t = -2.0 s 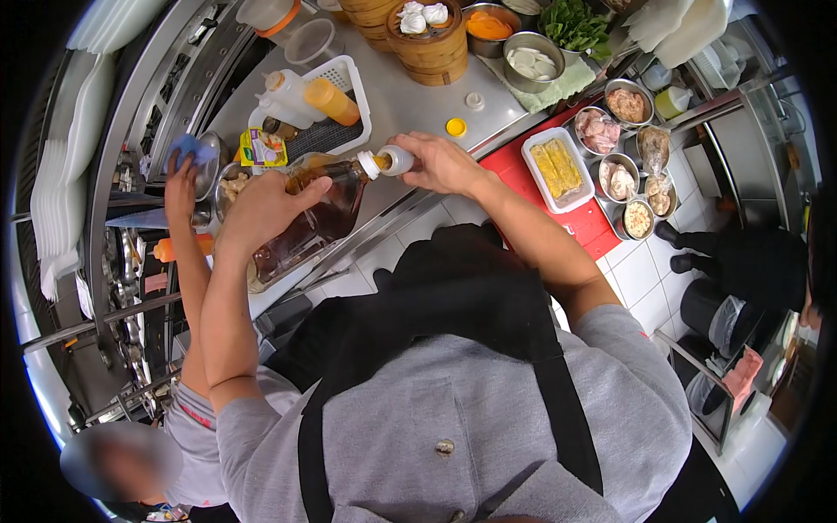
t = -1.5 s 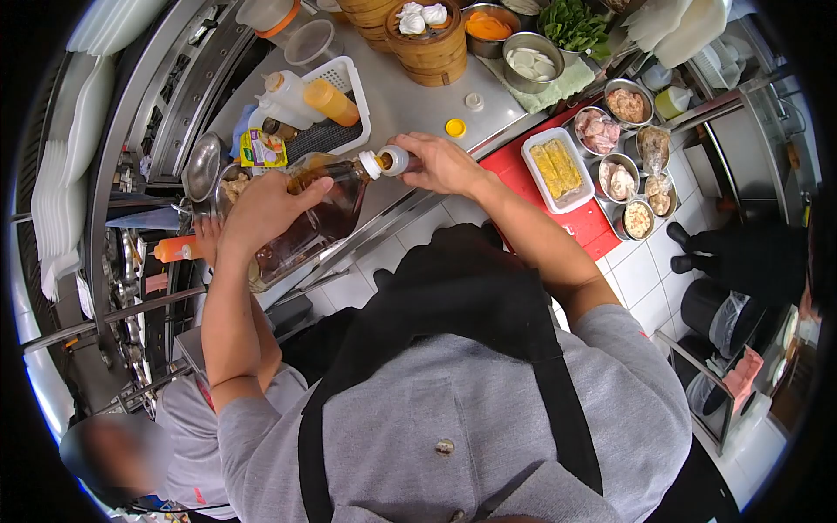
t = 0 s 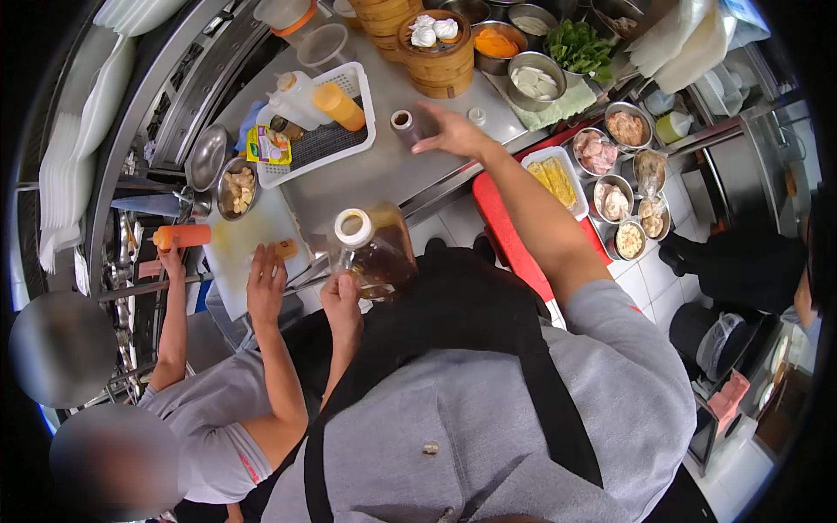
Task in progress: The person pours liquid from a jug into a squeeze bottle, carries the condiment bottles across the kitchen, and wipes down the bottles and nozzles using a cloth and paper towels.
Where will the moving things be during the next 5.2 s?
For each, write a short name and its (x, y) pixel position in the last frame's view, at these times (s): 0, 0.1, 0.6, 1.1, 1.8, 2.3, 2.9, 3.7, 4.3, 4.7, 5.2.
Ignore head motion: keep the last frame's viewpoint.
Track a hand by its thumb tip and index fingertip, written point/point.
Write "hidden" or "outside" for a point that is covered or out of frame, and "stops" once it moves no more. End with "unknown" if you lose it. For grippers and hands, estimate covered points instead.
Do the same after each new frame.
large clear jug of dark liquid: (377, 255) (385, 260) (448, 296) (479, 398) (521, 356) (455, 270) hidden hidden hidden hidden hidden
small clear squeeze bottle for dark liquid: (408, 129) (408, 131) (408, 131) (408, 131) (408, 131) (408, 131) (408, 131) (408, 131) (409, 129) (412, 130) (391, 156)
yellow jug cap: hidden (453, 137) (462, 264) (511, 427) (465, 276) (448, 229) hidden hidden hidden hidden hidden
white nozzle cap: (477, 116) (477, 116) (477, 116) (477, 116) (477, 116) (477, 116) (477, 116) (403, 110) (396, 127) (392, 138) (388, 150)
left hand: (340, 275)/(356, 285) (357, 279)/(372, 291) (430, 310)/(435, 314) (472, 404)/(464, 404) (525, 366)/(503, 364) (454, 247)/(452, 265) (414, 215)/(413, 214) (373, 202)/(361, 202) (424, 130)/(401, 116) (423, 134)/(403, 120) (402, 153)/(381, 147)
right hand: (418, 145)/(416, 106) (440, 148)/(435, 110) (454, 262)/(458, 240) (502, 418)/(520, 389) (554, 331)/(565, 328) (536, 303)/(547, 316) (488, 191)/(492, 172) (407, 119)/(393, 102) (369, 120)/(403, 106) (398, 139)/(387, 116) (359, 133)/(396, 136)

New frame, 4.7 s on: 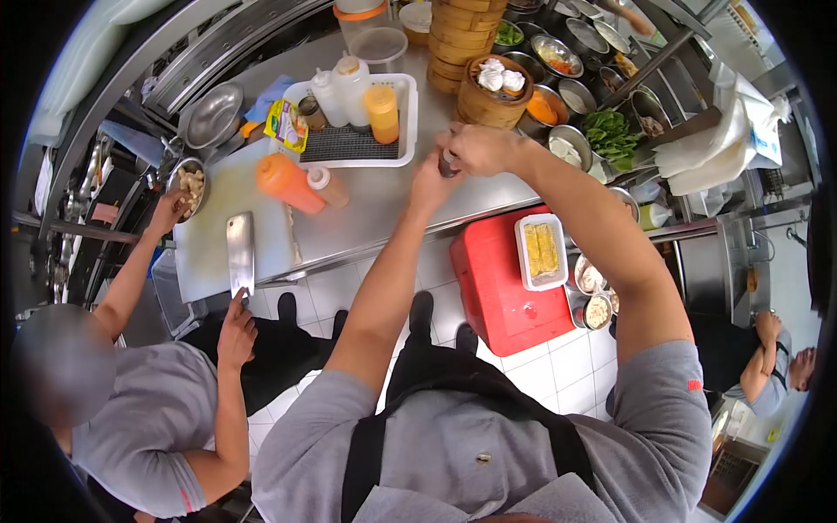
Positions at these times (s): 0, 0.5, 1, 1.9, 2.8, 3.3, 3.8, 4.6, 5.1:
small clear squeeze bottle for dark liquid: (449, 163) (423, 182) (353, 209) (332, 196) (434, 393) outside outside outside outside
white nozzle cap: (434, 165) (423, 175) (349, 202) (331, 194) hidden hidden hidden outside outside
large orange squeeze bottle: (288, 183) (288, 183) (288, 183) (284, 182) (425, 479) outside outside outside outside
slim squeeze bottle of amber sauce: (328, 187) (328, 187) (328, 187) (318, 181) (420, 366) outside outside outside outside
white plastic condiment basket: (351, 124) (351, 124) (349, 123) (367, 134) (367, 134) (367, 134) (367, 134) hidden hidden
yellow sauce squeeze bottle: (382, 112) (382, 112) (382, 112) (409, 124) (409, 124) (409, 124) (409, 124) hidden hidden
left hand: (463, 171)/(445, 151) (440, 184)/(419, 170) (370, 209)/(338, 194) (302, 194)/(286, 168) (448, 450)/(408, 433) outside outside outside outside
right hand: (447, 169)/(441, 143) (422, 149)/(449, 165) (400, 131)/(406, 135) (314, 211)/(320, 158) (433, 425)/(411, 413) outside outside outside outside

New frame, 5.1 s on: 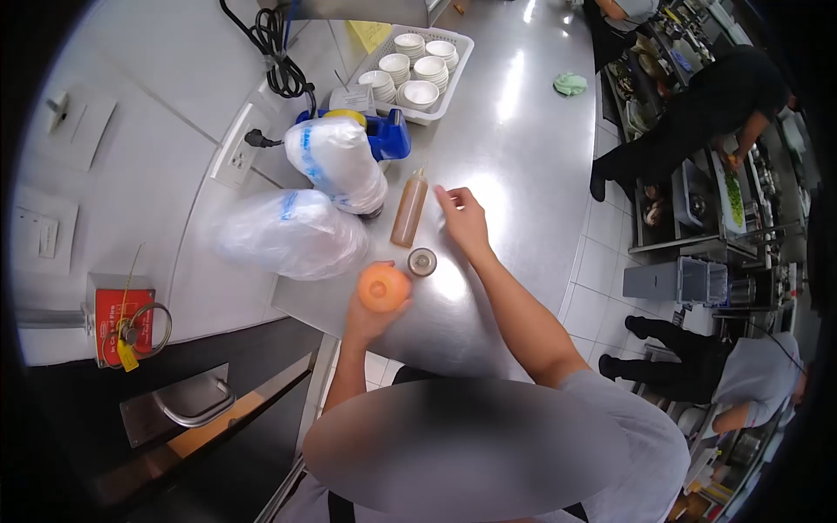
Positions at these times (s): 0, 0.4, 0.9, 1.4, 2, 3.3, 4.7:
white nozzle cap: (421, 261) (421, 261) (421, 261) (401, 247) hidden hidden hidden
large orange squeeze bottle: (383, 289) (385, 289) (368, 281) (373, 276) (390, 288) stops
slim squeeze bottle of amber sauce: (409, 211) (409, 214) (386, 220) stops
white plastic condiment basket: hidden hidden hidden hidden hidden (701, 471) (655, 444)
yellow sauce squeeze bottle: hidden hidden hidden hidden hidden (693, 483) (667, 438)
left hand: (410, 304)/(389, 266) (409, 303)/(389, 267) (394, 290)/(369, 267) (396, 291)/(363, 266) (630, 441)/(619, 443) (723, 446)/(717, 441) (644, 463)/(632, 456)
right hand: (437, 189)/(442, 199) (399, 200)/(419, 190) (407, 226)/(410, 194) (414, 276)/(428, 242) (626, 458)/(617, 459) (687, 494)/(682, 491) (680, 445)/(674, 451)

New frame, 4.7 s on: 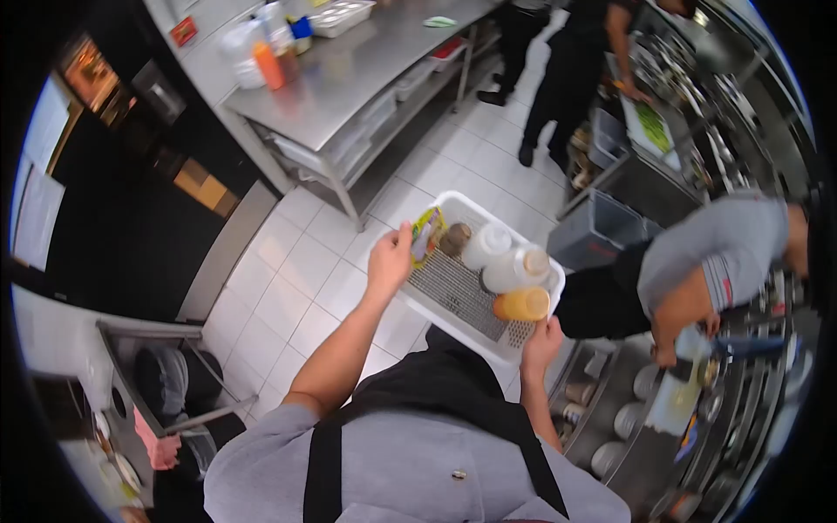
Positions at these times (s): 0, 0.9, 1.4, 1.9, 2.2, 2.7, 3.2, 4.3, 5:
white plastic condiment basket: (477, 277) (319, 96) (322, 90) (331, 71) stops
yellow sauce squeeze bottle: (522, 305) (340, 91) (340, 80) (341, 55) stops
blue and purple cloth: (689, 437) (689, 437) (689, 437) (689, 437) (689, 437) (689, 437) (689, 437) (695, 472) (351, 423)
left hand: (405, 222)/(407, 240) (263, 104)/(276, 113) (284, 126)/(280, 133) (391, 175)/(391, 181) (506, 236)/(505, 233) (508, 320)/(512, 311) (569, 447)/(567, 443) (698, 473)/(701, 469) (344, 474)/(311, 427)
right hand: (543, 310)/(536, 327) (354, 59)/(361, 70) (363, 51)/(368, 57) (369, 72)/(376, 76) (386, 115)/(390, 117) (384, 238)/(383, 233) (368, 386)/(367, 378) (461, 482)/(458, 472) (325, 355)/(323, 379)

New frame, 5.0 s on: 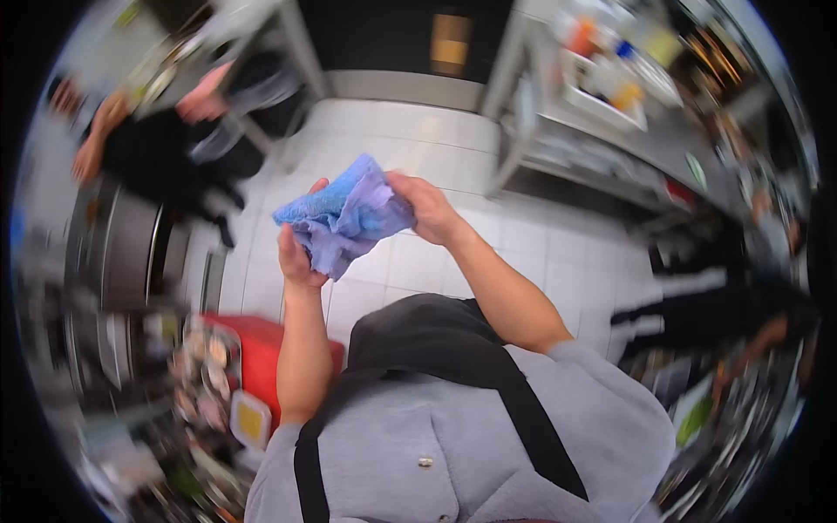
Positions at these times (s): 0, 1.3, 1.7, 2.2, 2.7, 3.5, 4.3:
white plastic condiment basket: (604, 92) (597, 95) (626, 103) stops
yellow sauce squeeze bottle: (626, 97) (621, 98) (652, 102) (669, 85) (663, 97) (593, 65) hidden
blue and purple cloth: (344, 216) (684, 151) (687, 137) (685, 126) (694, 139) (652, 74) (598, 60)
left hand: (287, 227)/(322, 184) (569, 77)/(563, 76) (606, 93)/(600, 84) (660, 83)/(657, 77) (665, 107)/(656, 91) (595, 76)/(584, 61) (591, 87)/(589, 76)
right hand: (394, 175)/(370, 184) (697, 158)/(678, 137) (705, 145)/(687, 126) (703, 134)/(686, 117) (712, 147)/(695, 132) (669, 74)/(648, 67) (599, 72)/(593, 64)

